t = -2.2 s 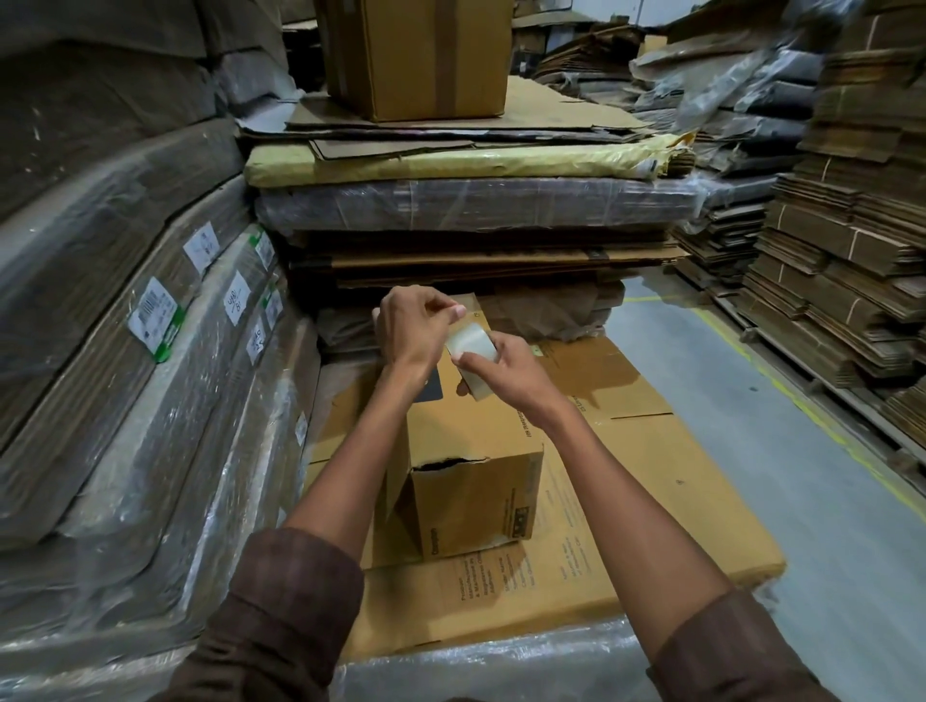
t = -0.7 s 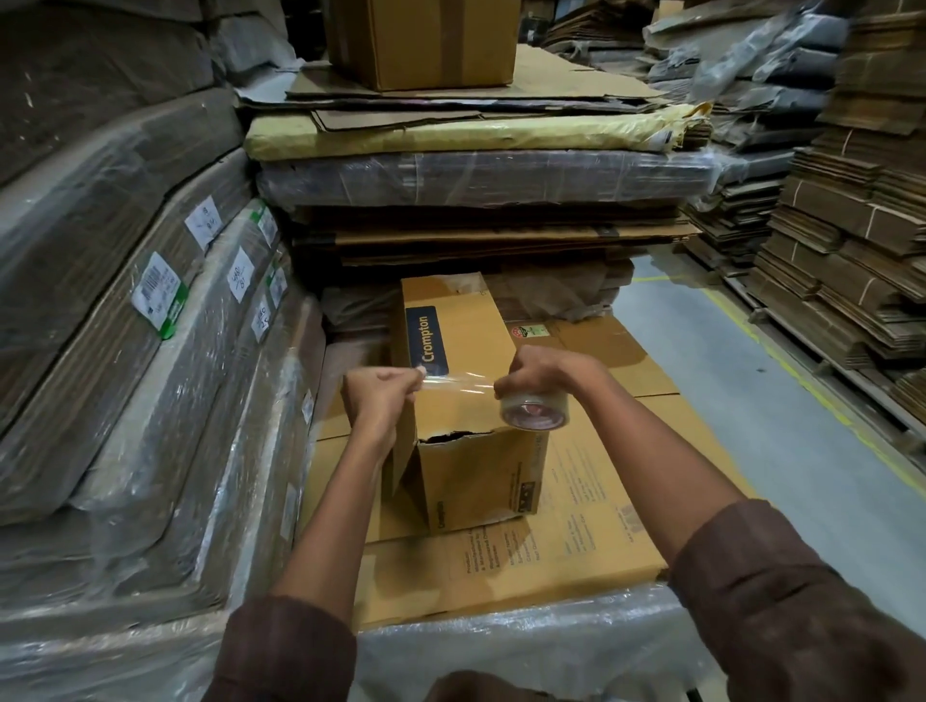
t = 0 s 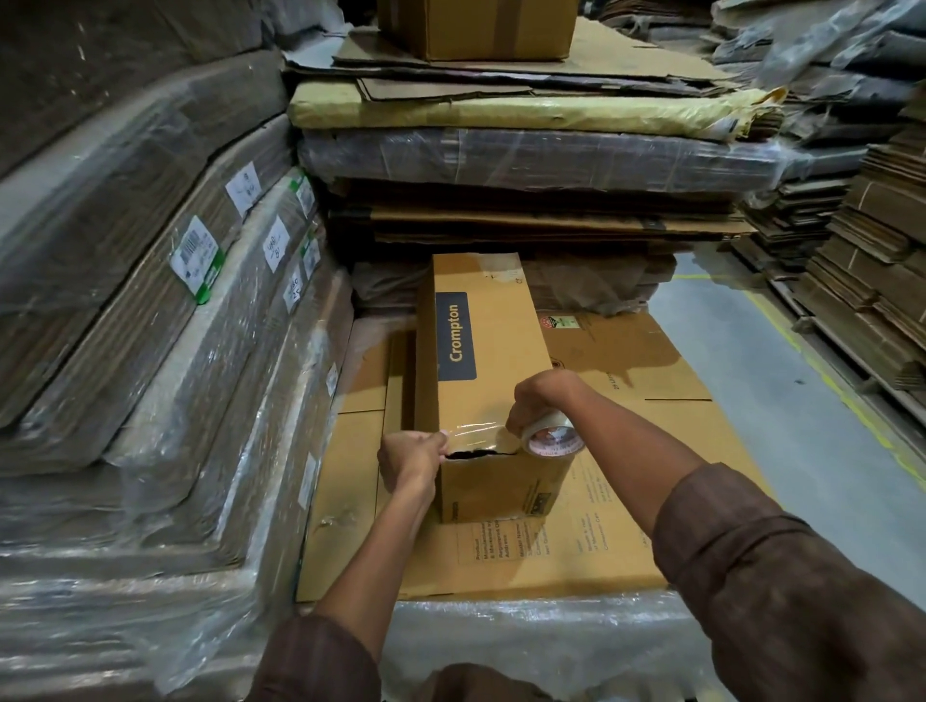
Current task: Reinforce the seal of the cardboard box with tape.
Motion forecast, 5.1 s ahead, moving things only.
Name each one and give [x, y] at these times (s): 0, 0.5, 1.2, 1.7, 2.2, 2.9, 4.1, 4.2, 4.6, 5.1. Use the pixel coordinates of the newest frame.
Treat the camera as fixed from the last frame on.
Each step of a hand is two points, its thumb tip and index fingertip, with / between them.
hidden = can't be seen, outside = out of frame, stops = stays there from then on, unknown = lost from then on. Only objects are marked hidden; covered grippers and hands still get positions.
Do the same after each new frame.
clear tape roll: [553, 436] [558, 445] [683, 508] [680, 624] [657, 653] [656, 659] [652, 653] [650, 652] stops
small silver knife: hidden hidden [717, 548] [717, 548] [717, 548] [717, 548] [722, 540] [719, 538] [721, 545] [689, 583]
left hand: [444, 431]/[439, 438] [447, 445]/[444, 451] [648, 403]/[639, 411] [620, 519]/[627, 528] [621, 550]/[613, 537] [626, 560]/[600, 576] [643, 624]/[633, 618] [638, 623]/[632, 618] [634, 619]/[629, 617] [629, 616]/[628, 616]
right hand: [514, 431]/[539, 423] [513, 441]/[536, 427] [679, 492]/[666, 506] [670, 598]/[665, 611] [648, 620]/[642, 642] [647, 622]/[646, 640] [711, 550]/[725, 568] [707, 549]/[724, 568] [708, 567]/[720, 573] [701, 603]/[674, 583]

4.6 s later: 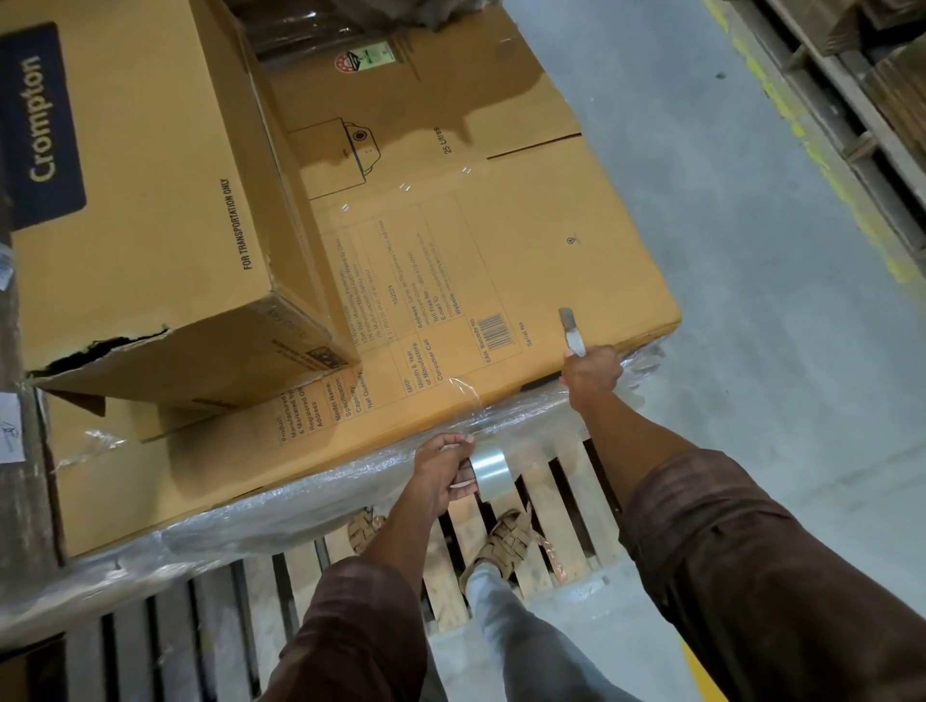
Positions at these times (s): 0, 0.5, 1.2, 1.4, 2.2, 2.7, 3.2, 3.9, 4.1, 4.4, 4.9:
clear tape roll: [491, 473] [490, 469] [488, 466] [487, 467] [494, 468] [497, 471] [497, 473] [556, 466] [534, 378] [500, 315] [499, 321]
small silver knife: [573, 334] [516, 407] [499, 426] [501, 422] [529, 321] [527, 320] [527, 320] [527, 320] [527, 320] hidden hidden
cut strip of clear tape: hidden hidden hidden hidden hidden hidden hidden [467, 410] [466, 471] [456, 478] [410, 410]
left hand: [475, 445]/[471, 443] [472, 442]/[471, 442] [469, 439]/[468, 442] [469, 438]/[467, 439] [474, 440]/[472, 440] [476, 437]/[476, 439] [473, 439]/[472, 440] [469, 436]/[467, 449] [473, 435]/[468, 450] [467, 436]/[462, 444] [418, 385]/[413, 395]
right hand: [565, 357]/[580, 359] [544, 411]/[516, 396] [532, 429]/[512, 421] [532, 426]/[512, 420] [539, 331]/[552, 327] [493, 448]/[516, 459] [492, 454]/[509, 462] [548, 451]/[562, 448] [522, 367]/[542, 365] [525, 343]/[514, 332] [398, 362]/[405, 362]

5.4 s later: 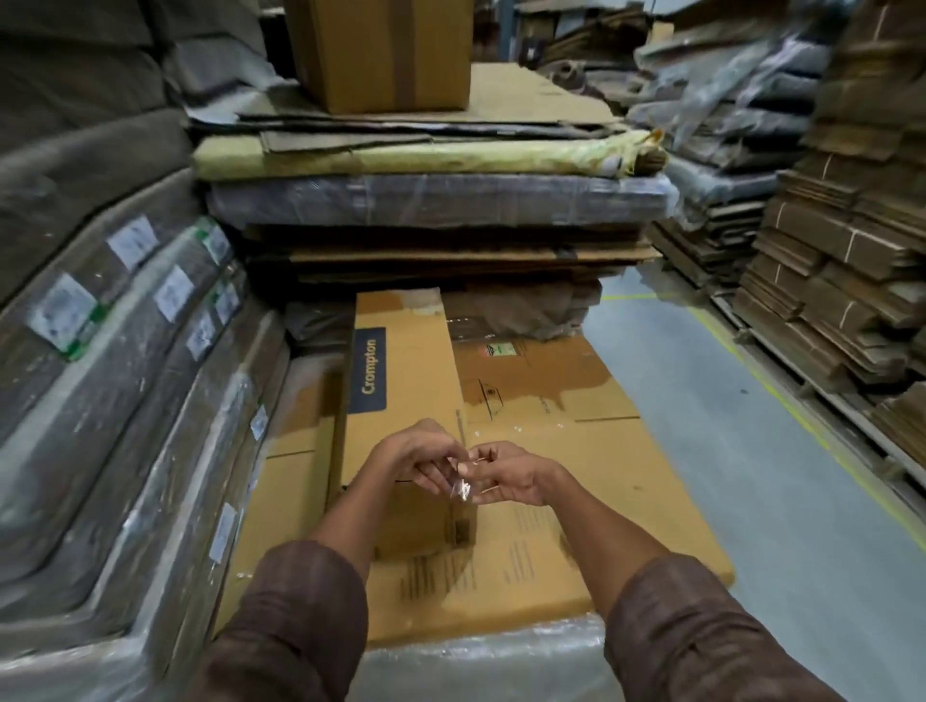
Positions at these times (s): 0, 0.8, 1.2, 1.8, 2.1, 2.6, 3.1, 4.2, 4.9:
cut strip of clear tape: [462, 485] [381, 437] [369, 436] [386, 461] [384, 476] [384, 487] [385, 493] [393, 492] [401, 488]
left hand: [466, 461]/[461, 473] [346, 436]/[337, 426] [338, 439]/[329, 431] [363, 458]/[352, 461] [365, 470]/[351, 480] [367, 481]/[340, 487] [365, 489]/[343, 490] [370, 488]/[338, 483] [368, 502]/[354, 430]
right hand: [457, 473]/[463, 468] [395, 440]/[375, 428] [365, 420]/[362, 420] [403, 461]/[394, 442] [386, 472]/[400, 446] [403, 470]/[409, 438] [394, 481]/[404, 434] [406, 482]/[432, 432] [410, 480]/[427, 450]

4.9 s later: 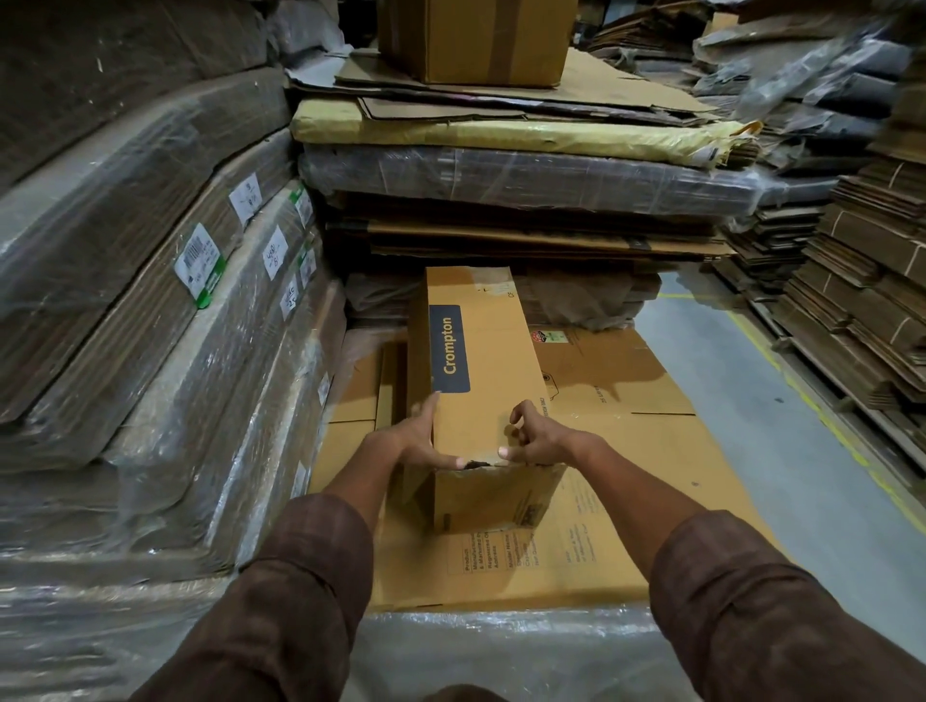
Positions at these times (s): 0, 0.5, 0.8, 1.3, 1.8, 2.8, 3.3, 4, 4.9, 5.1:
left hand: [461, 471]/[440, 400] [453, 479]/[465, 421] [453, 475]/[467, 420] [473, 488]/[462, 421] [461, 481]/[458, 438] [459, 477]/[464, 431] [453, 481]/[461, 431] [485, 463]/[459, 438] [477, 407]/[445, 382] [479, 398]/[439, 378]
right hand: [500, 454]/[513, 426] [503, 473]/[508, 430] [499, 476]/[504, 431] [496, 474]/[502, 435] [490, 479]/[501, 433] [496, 482]/[499, 432] [499, 459]/[502, 426] [493, 460]/[502, 423] [508, 435]/[532, 436] [475, 459]/[488, 459]

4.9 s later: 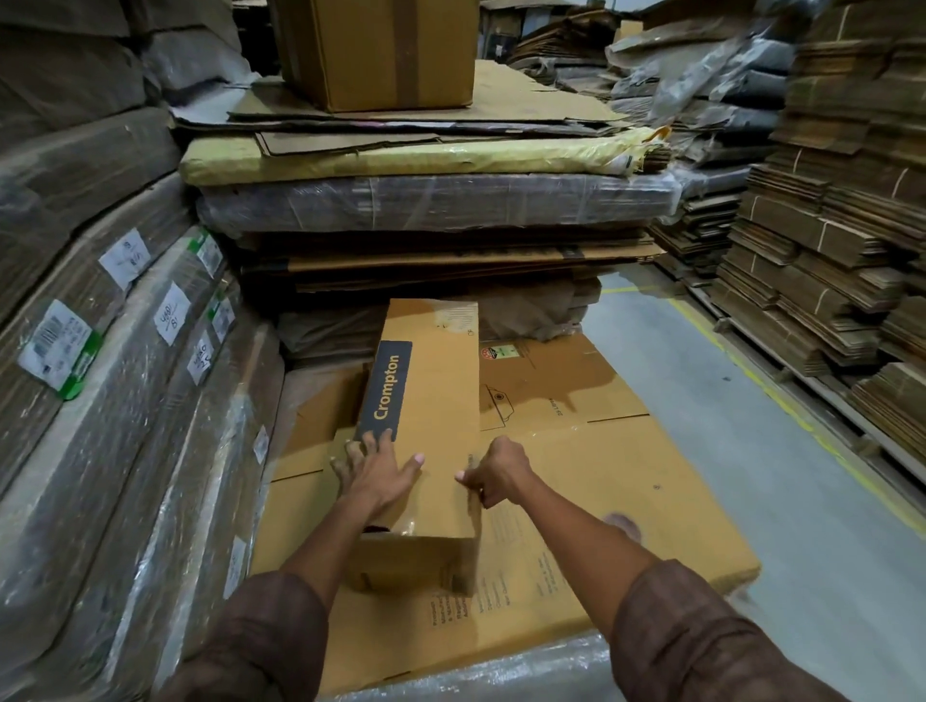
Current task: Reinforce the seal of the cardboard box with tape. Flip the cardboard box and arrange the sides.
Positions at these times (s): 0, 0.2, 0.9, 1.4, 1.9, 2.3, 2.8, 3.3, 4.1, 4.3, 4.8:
long Crompton cardboard box: [420, 434] [413, 444] [409, 450] [391, 442] [391, 443] [432, 445] [436, 447] [444, 426] [401, 390] [392, 357] [387, 408]
left hand: [419, 453]/[384, 428] [420, 443]/[378, 425] [373, 516]/[368, 424] [315, 485]/[339, 424] [381, 464]/[336, 428] [367, 499]/[344, 447] [402, 498]/[321, 434] [439, 460]/[385, 472] [321, 317]/[341, 366] [308, 279]/[324, 324] [370, 270]/[325, 249]
right hand: [455, 479]/[481, 476] [422, 513]/[436, 511] [471, 458]/[453, 436] [442, 466]/[463, 427] [455, 461]/[468, 431] [501, 407]/[487, 394] [465, 465]/[466, 472] [491, 434]/[517, 470] [483, 252]/[472, 323] [466, 219]/[464, 279] [430, 283]/[443, 265]

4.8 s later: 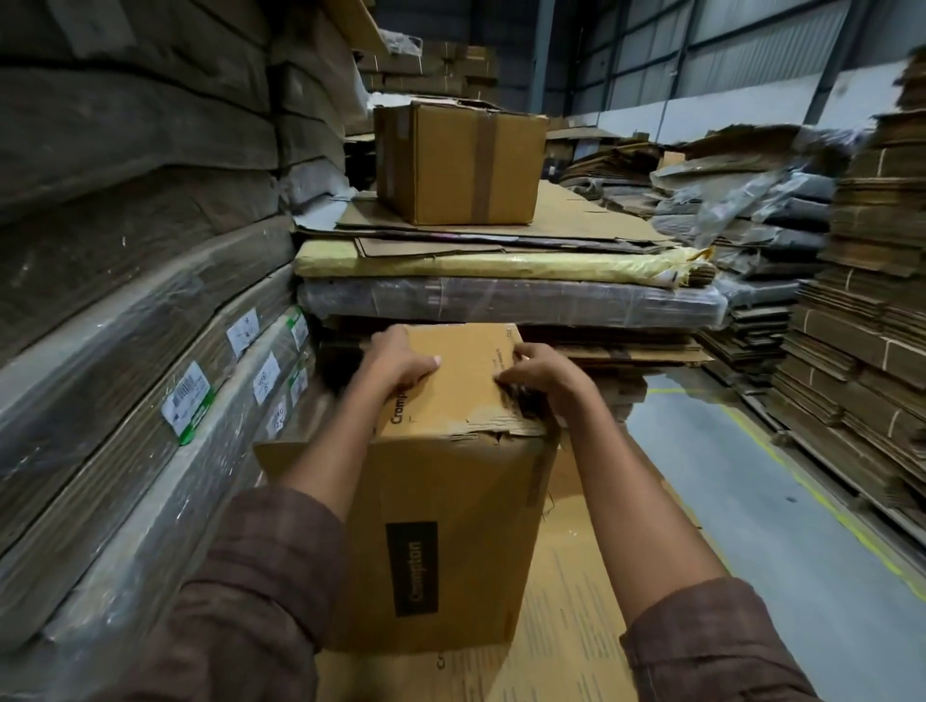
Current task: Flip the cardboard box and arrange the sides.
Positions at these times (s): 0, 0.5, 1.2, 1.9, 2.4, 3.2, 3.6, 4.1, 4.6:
long Crompton cardboard box: [441, 485] [439, 480] [475, 465] [471, 517] [463, 512] [459, 514] [443, 514] [451, 517] [478, 520]
left hand: [442, 358]/[405, 337] [413, 334]/[370, 331] [416, 342]/[427, 382] [479, 379]/[437, 359] [482, 515]/[453, 474] [468, 579]/[468, 487] [386, 533]/[432, 485] [419, 529]/[419, 472] [421, 517]/[430, 502]
right hand: [493, 374]/[504, 359] [494, 358]/[517, 335] [572, 351]/[517, 366] [566, 377]/[567, 389] [492, 524]/[509, 534] [503, 490]/[507, 497] [484, 509]/[522, 478] [513, 514]/[558, 476] [489, 528]/[545, 537]

